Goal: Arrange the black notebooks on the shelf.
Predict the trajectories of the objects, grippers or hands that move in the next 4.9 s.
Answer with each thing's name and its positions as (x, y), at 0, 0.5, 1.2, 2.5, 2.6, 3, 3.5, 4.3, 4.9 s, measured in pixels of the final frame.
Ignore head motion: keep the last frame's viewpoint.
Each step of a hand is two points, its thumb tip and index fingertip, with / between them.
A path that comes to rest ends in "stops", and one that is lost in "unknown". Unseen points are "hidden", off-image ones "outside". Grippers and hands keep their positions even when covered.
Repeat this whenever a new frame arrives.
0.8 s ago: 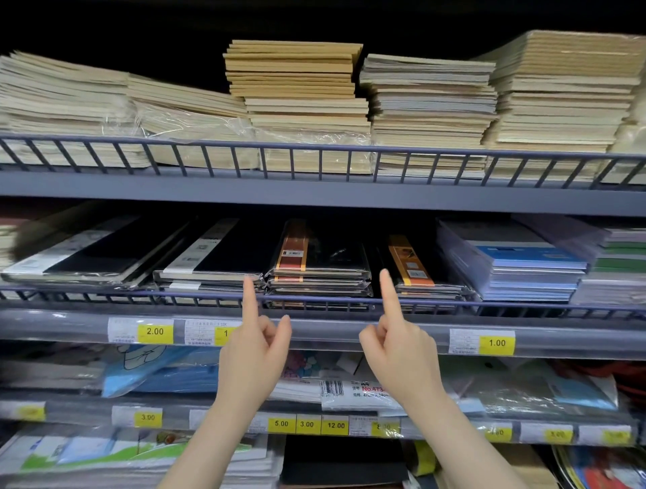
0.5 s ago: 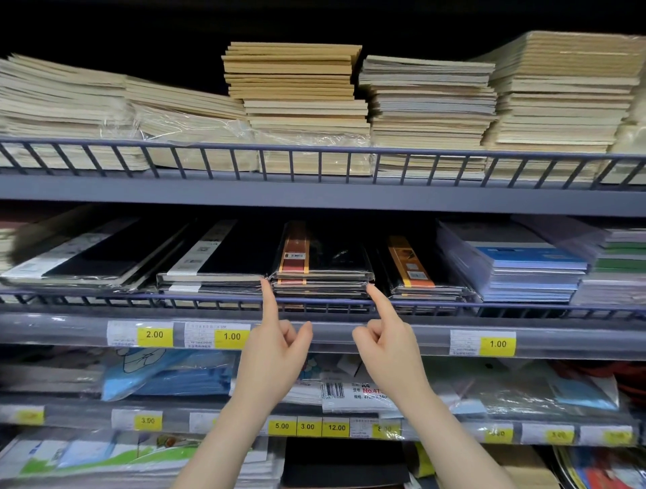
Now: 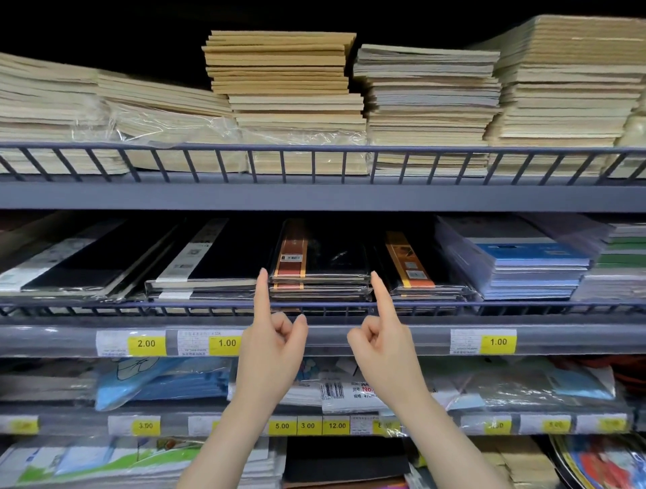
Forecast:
large black notebook with pale patterned band: (89, 255) (89, 255) (89, 255) (89, 255) (89, 255) (89, 255) (89, 255) (89, 255) (102, 253)
left hand: (302, 314)/(260, 263) (302, 309)/(273, 269) (177, 303)/(158, 259) (174, 325)/(151, 272) (170, 329)/(155, 279) (171, 329)/(179, 302) (251, 303)/(248, 265) (238, 298)/(236, 261) (27, 299)/(30, 274)
right hand: (354, 326)/(375, 266) (357, 324)/(372, 269) (225, 316)/(230, 262) (225, 335)/(238, 285) (228, 337)/(237, 291) (238, 334)/(240, 304) (315, 303)/(334, 278) (321, 293)/(357, 262) (80, 306)/(94, 271)

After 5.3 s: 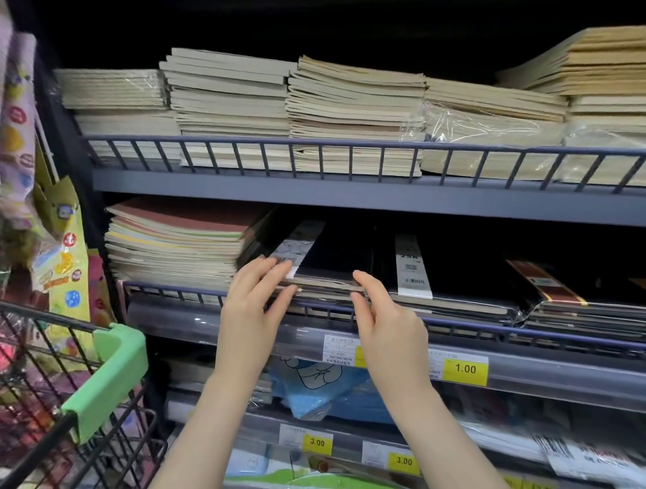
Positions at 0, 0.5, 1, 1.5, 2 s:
left hand: (290, 287)/(285, 260) (279, 288)/(259, 259) (281, 281)/(264, 257) (283, 282)/(259, 252) (301, 314)/(291, 266)
right hand: (354, 294)/(354, 271) (359, 306)/(373, 264) (373, 287)/(371, 273) (374, 285)/(371, 275) (368, 331)/(378, 276)

